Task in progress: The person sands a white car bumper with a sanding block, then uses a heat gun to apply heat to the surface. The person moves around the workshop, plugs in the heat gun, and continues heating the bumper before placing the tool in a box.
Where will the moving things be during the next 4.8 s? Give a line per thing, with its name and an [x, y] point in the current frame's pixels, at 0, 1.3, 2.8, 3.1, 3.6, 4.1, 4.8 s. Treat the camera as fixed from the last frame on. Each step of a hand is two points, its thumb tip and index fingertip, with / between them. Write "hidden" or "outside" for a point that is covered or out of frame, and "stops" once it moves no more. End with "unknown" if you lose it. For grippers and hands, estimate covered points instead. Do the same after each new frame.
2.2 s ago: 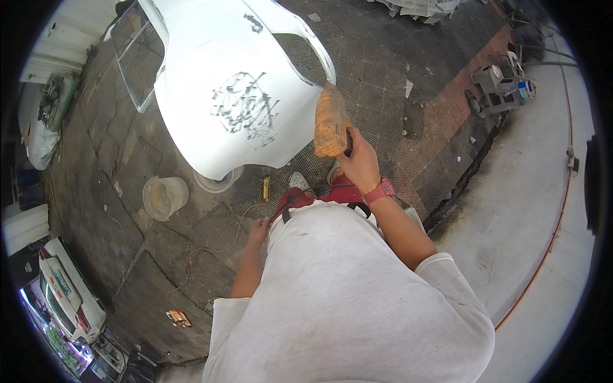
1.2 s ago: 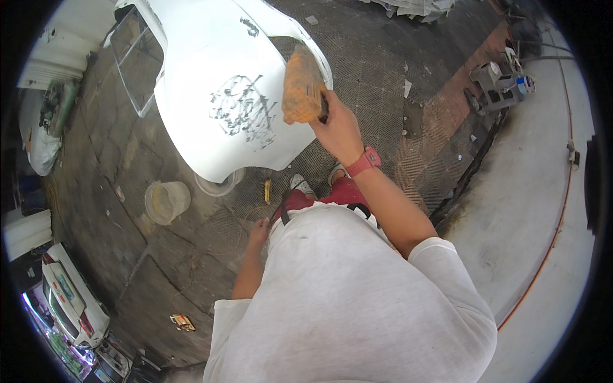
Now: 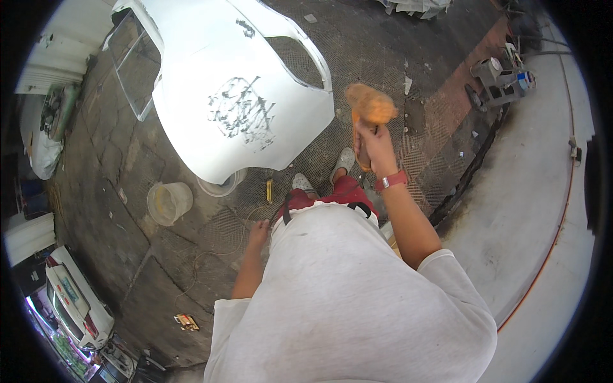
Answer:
orange heat gun: [371, 107] [322, 115] [351, 38] [370, 76] [367, 109] [332, 123] [325, 112]
right hand: [358, 124]/[360, 123] [328, 138]/[338, 117] [347, 45]/[342, 49] [368, 86]/[361, 89] [355, 127]/[358, 125] [334, 148]/[342, 131] [330, 138]/[339, 117]

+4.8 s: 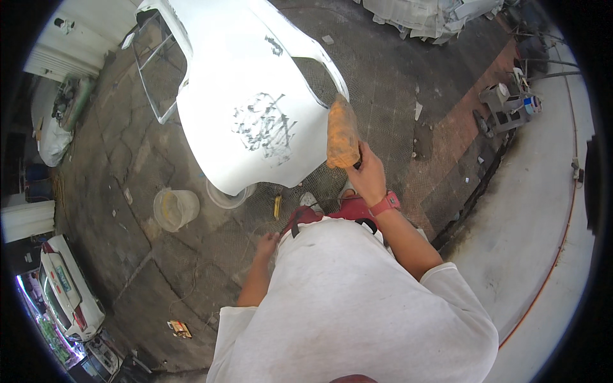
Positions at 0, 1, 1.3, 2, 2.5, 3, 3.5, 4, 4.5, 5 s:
orange heat gun: [343, 134] [379, 67] [389, 103] [352, 144] [346, 144] [335, 126] [332, 81] [387, 100] [382, 130] [349, 145]
right hand: [346, 159]/[355, 139] [375, 78]/[368, 80] [388, 115]/[379, 116] [351, 168]/[358, 152] [348, 167]/[356, 151] [340, 152]/[350, 131] [325, 106]/[331, 99] [387, 109]/[377, 110] [370, 151]/[372, 149] [350, 170]/[358, 152]

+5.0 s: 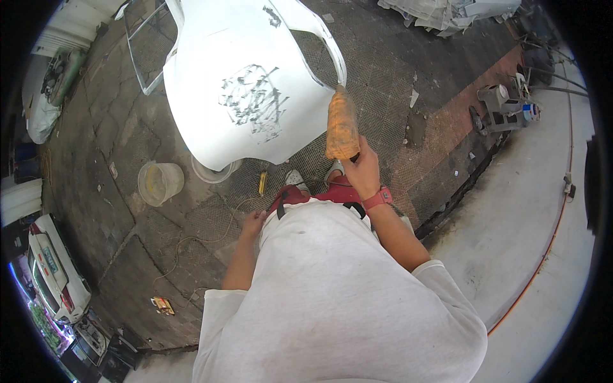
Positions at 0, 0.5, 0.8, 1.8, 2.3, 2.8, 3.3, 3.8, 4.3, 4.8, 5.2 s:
orange heat gun: [342, 125] [338, 123] [335, 119] [341, 131] [343, 128] [340, 124] [328, 94] [345, 128] [353, 125] [390, 70] [378, 106]
left hand: [265, 212]/[263, 215] [265, 212]/[262, 215] [264, 212]/[261, 214] [276, 210]/[271, 213] [291, 225]/[285, 228] [294, 228]/[291, 231] [294, 226]/[290, 229] [291, 227]/[289, 230] [294, 226]/[292, 231] stops
right hand: [341, 152]/[351, 134] [339, 148]/[352, 127] [336, 144]/[348, 126] [352, 156]/[359, 136] [358, 155]/[362, 136] [354, 150]/[359, 131] [345, 126]/[350, 106] [359, 152]/[364, 133] [363, 150]/[367, 129] [382, 90]/[377, 86] [378, 130]/[379, 116]

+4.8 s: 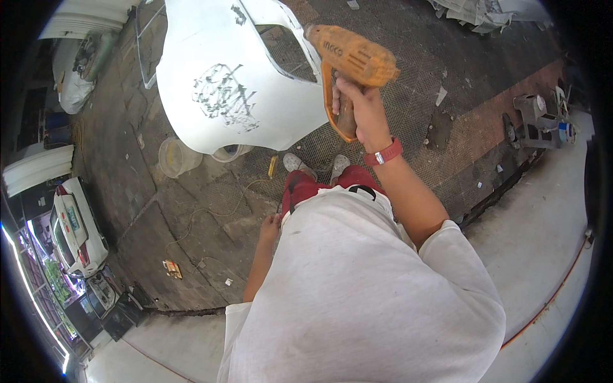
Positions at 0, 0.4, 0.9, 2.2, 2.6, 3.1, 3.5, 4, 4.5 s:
orange heat gun: [351, 59] [349, 101] [313, 122] [305, 115] [310, 120] [306, 116] [307, 117] [294, 101] [312, 121]
right hand: [339, 83]/[337, 79] [344, 128]/[351, 112] [326, 150]/[332, 126] [319, 147]/[327, 127] [325, 152]/[332, 130] [321, 147]/[327, 125] [322, 146]/[328, 124] [310, 133]/[318, 112] [328, 151]/[332, 121]

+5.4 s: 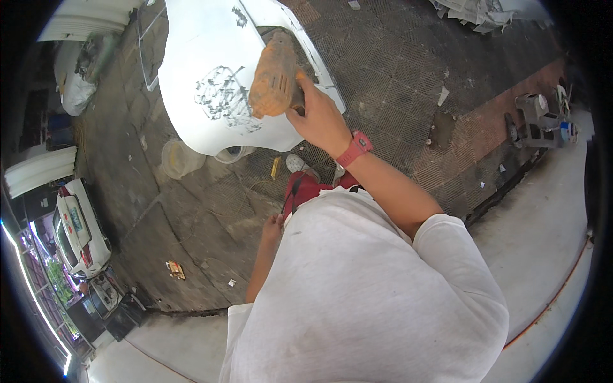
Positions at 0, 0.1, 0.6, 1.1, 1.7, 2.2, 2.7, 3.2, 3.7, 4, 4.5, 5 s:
orange heat gun: [274, 77] [270, 70] [353, 34] [372, 79] [316, 121] [314, 122] [303, 113] [305, 116] [310, 121] [313, 123] [309, 119] [305, 118]
right hand: [291, 109]/[299, 82] [284, 99]/[292, 74] [347, 46]/[339, 51] [373, 92]/[365, 96] [327, 150]/[333, 122] [326, 152]/[333, 130] [318, 145]/[325, 123] [320, 146]/[327, 127] [324, 151]/[331, 130] [326, 153]/[332, 131] [322, 150]/[330, 130] [319, 149]/[327, 128]

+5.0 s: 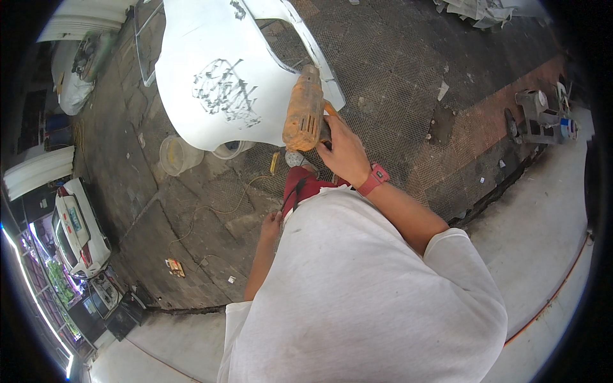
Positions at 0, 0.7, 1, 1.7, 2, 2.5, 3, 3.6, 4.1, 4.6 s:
orange heat gun: [305, 110] [309, 115] [312, 114] [311, 113] [298, 102] [316, 112] [346, 59] [349, 87] [312, 115] [298, 100]
left hand: [280, 212]/[280, 216] [280, 212]/[281, 216] [281, 212]/[281, 216] [281, 212]/[281, 216] [281, 211]/[280, 214] [280, 212]/[280, 216] [279, 211]/[281, 215] [285, 214]/[285, 218] [276, 210]/[276, 213] [255, 192]/[255, 193]
right hand: [319, 142]/[327, 121] [323, 146]/[330, 124] [324, 145]/[332, 123] [324, 144]/[332, 124] [314, 133]/[322, 112] [327, 142]/[335, 121] [332, 82]/[331, 84] [340, 117]/[343, 108] [316, 145]/[326, 125] [292, 130]/[310, 110]

